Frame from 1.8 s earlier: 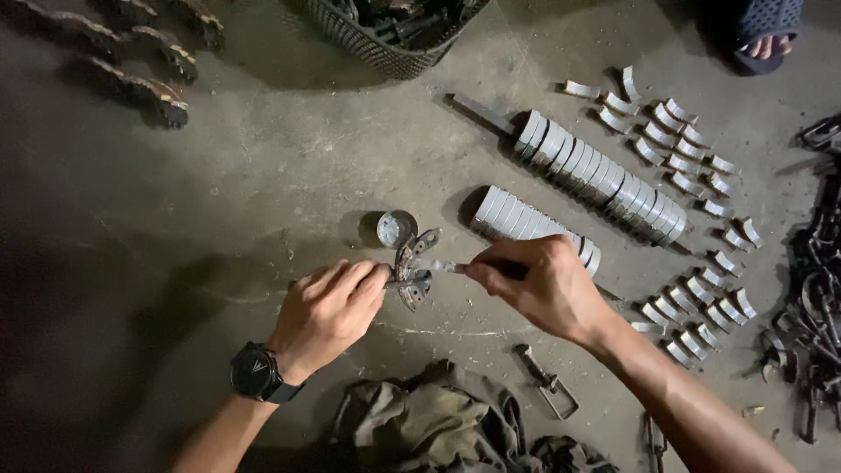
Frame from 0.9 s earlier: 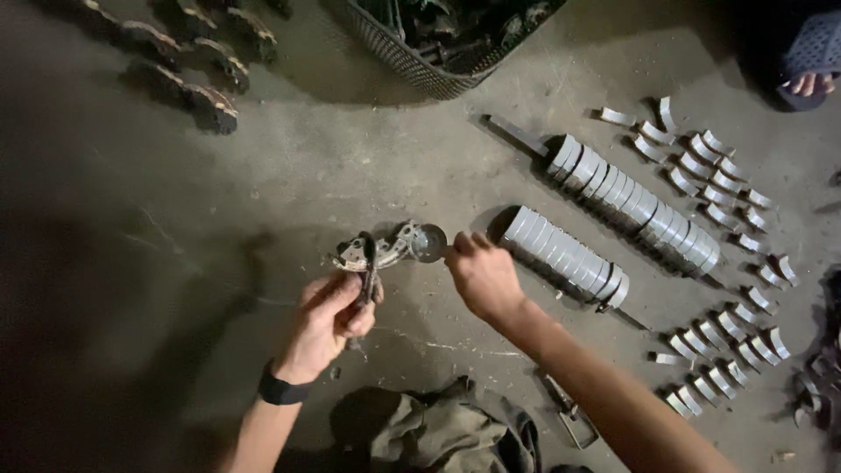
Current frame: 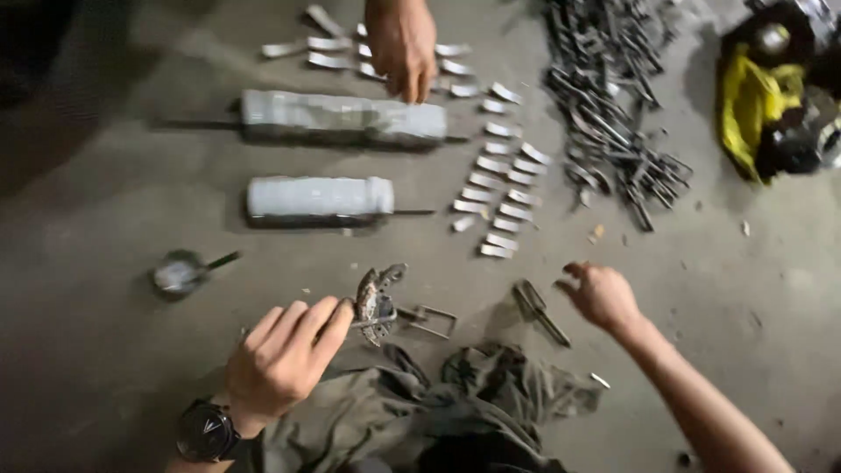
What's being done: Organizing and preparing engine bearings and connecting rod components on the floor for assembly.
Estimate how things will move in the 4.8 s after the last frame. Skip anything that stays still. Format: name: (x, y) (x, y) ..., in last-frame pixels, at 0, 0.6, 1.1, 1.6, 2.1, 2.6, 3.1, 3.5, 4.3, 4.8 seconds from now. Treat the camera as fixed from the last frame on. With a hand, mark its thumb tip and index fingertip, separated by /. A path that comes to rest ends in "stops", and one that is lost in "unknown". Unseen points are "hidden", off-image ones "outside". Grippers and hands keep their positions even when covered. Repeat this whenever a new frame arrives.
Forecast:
brake shoe with screw clamp attached: (374, 309) (444, 308) (370, 269) (377, 269) (392, 280) (421, 284) (419, 290) (412, 284) (434, 249) (407, 275)
screw clamp with shiny bolt head: (426, 319) (472, 320) (525, 322) (529, 329) (526, 314) (521, 296) (677, 346) (538, 270) (464, 320) (464, 320)
left hand: (330, 332)/(342, 299) (406, 322)/(420, 294) (357, 293)/(378, 306) (365, 292)/(384, 310) (379, 305)/(398, 321) (383, 306)/(389, 280) (381, 308)/(387, 286) (379, 299)/(383, 281) (415, 284)/(394, 215) (414, 278)/(397, 244)
right hand: (559, 284)/(566, 271) (419, 331)/(425, 335) (511, 327)/(517, 301) (510, 327)/(514, 288) (536, 332)/(539, 319) (537, 307)/(538, 273) (589, 317)/(597, 285) (522, 276)/(526, 258) (470, 287)/(456, 291) (452, 294)/(450, 309)

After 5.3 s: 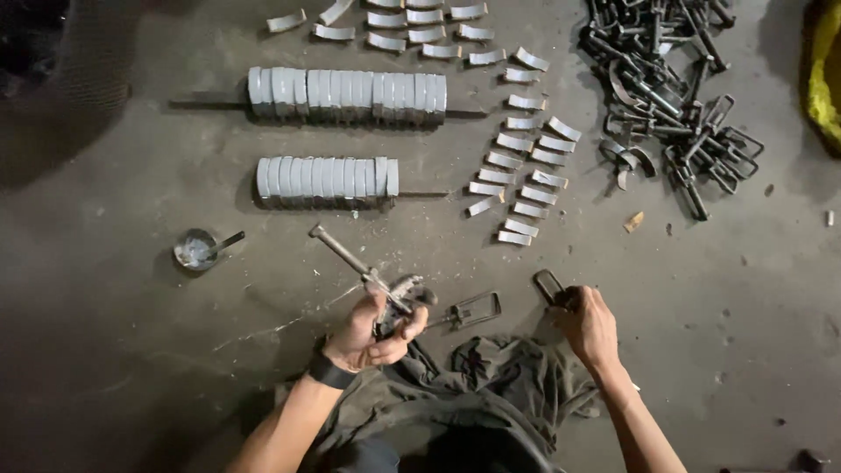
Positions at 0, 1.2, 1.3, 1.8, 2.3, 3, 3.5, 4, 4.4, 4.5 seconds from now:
brake shoe with screw clamp attached: (392, 300) (424, 300) (424, 298) (429, 304) (442, 308) (434, 322) (417, 265) (395, 262) (398, 240) (392, 255)
dark screw clamp: (557, 296) (555, 395) (589, 442) (463, 382) (445, 384) (448, 414) (478, 326) (449, 304) (456, 288) (449, 298)
left hand: (380, 293)/(430, 300) (431, 326)/(416, 295) (431, 328)/(415, 296) (423, 328)/(424, 304) (435, 329)/(438, 309) (443, 332)/(448, 307) (425, 284)/(421, 243) (381, 289)/(386, 223) (381, 299)/(382, 279) (410, 289)/(429, 286)
right hand: (554, 308)/(564, 295) (540, 370)/(510, 361) (562, 440)/(531, 407) (453, 417)/(403, 353) (447, 420)/(437, 390) (434, 447)/(427, 408) (470, 352)/(462, 327) (430, 310)/(434, 278) (437, 285)/(441, 279) (426, 302)/(424, 299)

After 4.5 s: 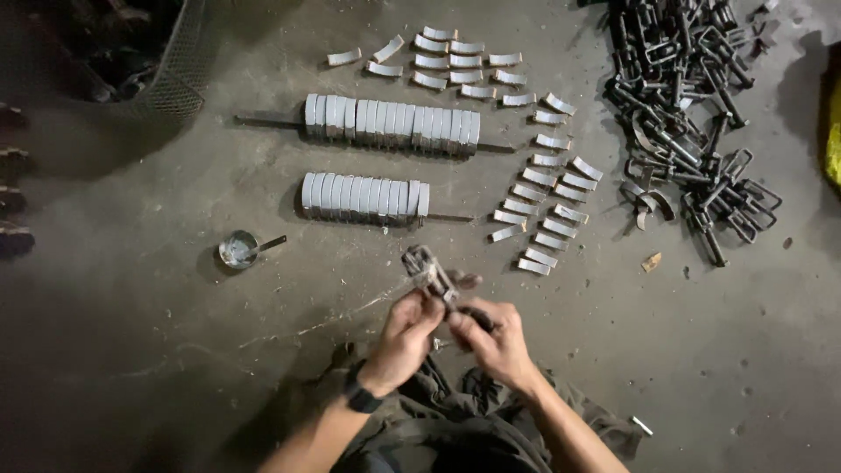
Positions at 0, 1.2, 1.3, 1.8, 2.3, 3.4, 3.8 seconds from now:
brake shoe with screw clamp attached: (427, 271) (489, 282) (507, 282) (646, 368) (637, 386) (655, 392) (671, 385)
dark screw clamp: (476, 317) (615, 354) stops
left hand: (442, 303)/(459, 302) (483, 306)/(475, 277) (492, 301)/(486, 279) (635, 379)/(618, 383) (631, 391)/(613, 390) (646, 392)/(625, 396) (658, 386)/(645, 383)
right hand: (453, 319)/(451, 316) (591, 318)/(625, 306) (630, 324)/(662, 317) outside outside outside outside

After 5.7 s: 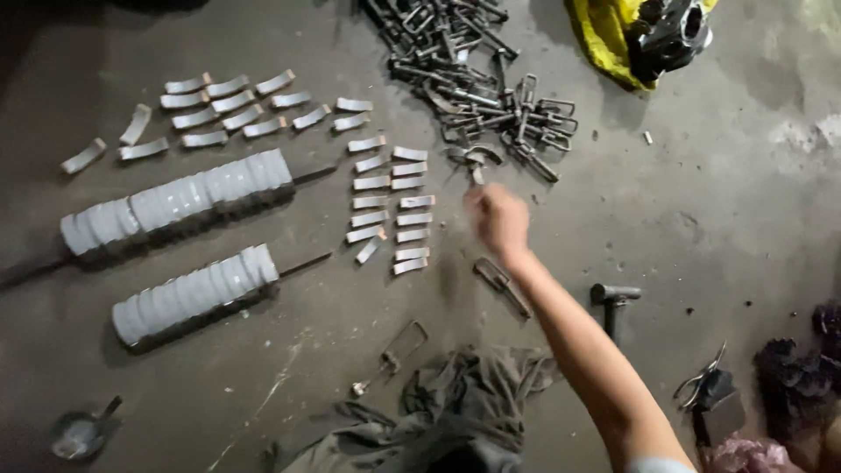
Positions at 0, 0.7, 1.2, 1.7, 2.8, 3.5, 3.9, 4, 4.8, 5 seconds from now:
long-bolt screw clamp: hidden (511, 245) (318, 299) (176, 340) (301, 325) (317, 317) (305, 324) (307, 321) (409, 369) (408, 358)
curved gray brake lining: (369, 248) (369, 248) (344, 245) (317, 242) hidden (303, 329) (284, 337) (287, 333) (338, 339) (338, 333)
curved metal brake shoe: hidden (433, 328) (308, 355) (160, 397) (307, 334) (296, 349) (277, 358) (276, 357) (308, 371) (309, 363)
left hand: (124, 367)/(101, 339) (438, 338)/(435, 320) (319, 363)/(324, 349) (180, 407)/(157, 387) (281, 328)/(296, 312) (279, 353)/(283, 325) (260, 366)/(262, 331) (262, 365)/(264, 331) (316, 399)/(315, 362) (323, 376)/(324, 349)
right hand: (475, 204)/(473, 198) (522, 239)/(511, 235) (333, 281)/(322, 254) (330, 275)/(327, 274) (294, 345)/(270, 327) (377, 269)/(341, 248) (385, 276)/(383, 265) (393, 314)/(400, 306) (362, 387)/(358, 366) (365, 392)/(365, 360)

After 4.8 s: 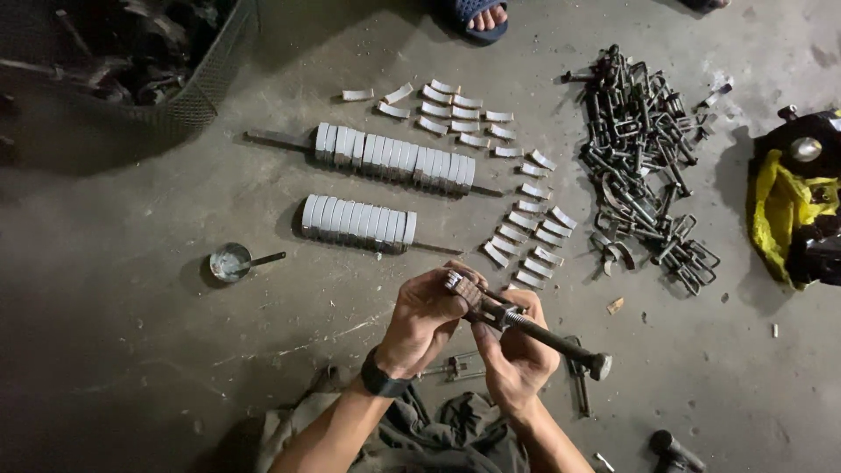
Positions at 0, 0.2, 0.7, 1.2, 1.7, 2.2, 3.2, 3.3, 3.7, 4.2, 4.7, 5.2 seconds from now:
long-bolt screw clamp: (532, 330) (533, 323) (478, 283) (499, 285) (463, 277) (469, 239) (489, 254) (483, 252) (488, 254) (474, 257) (486, 258) (494, 271)
curved gray brake lining: (465, 290) (465, 287) (464, 294) (471, 286) (449, 283) (443, 259) hidden hidden hidden hidden hidden hidden
curved steel backing plate: (616, 248) (616, 248) (616, 248) (616, 248) (634, 242) (544, 304) (449, 273) (448, 272) (450, 265) (439, 260) (446, 264) (431, 260)
curved metal brake shoe: (457, 285) (458, 282) (459, 295) (467, 288) (443, 282) (438, 260) (446, 278) (448, 279) (452, 278) (442, 272) (443, 270) (422, 264)
left hand: (461, 303)/(469, 280) (462, 297)/(470, 281) (448, 289)/(462, 280) (461, 281)/(476, 276) (432, 277)/(444, 266) (424, 259)/(440, 243) (428, 264)/(450, 256) (429, 264)/(454, 253) (431, 260)/(453, 249) (421, 258)/(443, 244) (423, 260)/(437, 244) (423, 263)/(434, 242)
right hand: (478, 326)/(489, 307) (484, 328)/(501, 304) (553, 279)/(564, 237) (520, 282)/(533, 262) (630, 249)/(634, 245) (530, 304)/(541, 285) (473, 272)/(487, 229) (470, 268)/(477, 226) (458, 260)/(471, 236) (464, 263)/(470, 240) (459, 291)/(488, 247) (563, 274)/(570, 232)

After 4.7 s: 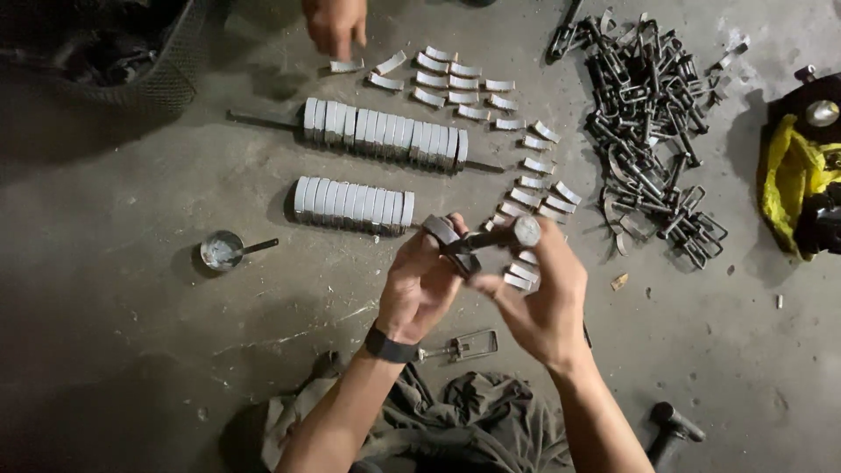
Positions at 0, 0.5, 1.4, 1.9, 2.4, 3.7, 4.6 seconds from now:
screw clamp with shiny bolt head: (459, 348) (459, 348) (459, 348) (459, 348) (459, 348) (459, 348) (740, 442)
long-bolt screw clamp: (494, 238) (502, 251) (501, 278) (502, 292) (488, 274) (391, 304) (407, 341)
curved steel backing plate: (451, 244) (436, 241) (483, 256) (492, 270) (468, 251) (435, 284) (456, 324)
curved metal brake shoe: (448, 251) (426, 245) (462, 257) (469, 270) (455, 255) (441, 284) (466, 321)
left hand: (427, 241)/(441, 225) (428, 244)/(438, 222) (486, 273)/(485, 255) (496, 289)/(494, 266) (456, 276)/(459, 235) (410, 264)/(439, 266) (442, 305)/(472, 304)
right hand: (467, 274)/(498, 227) (577, 254)/(586, 209) (522, 291)/(533, 307) (521, 309)/(538, 325) (510, 296)/(528, 300) (470, 363)/(467, 339) (634, 375)/(641, 357)

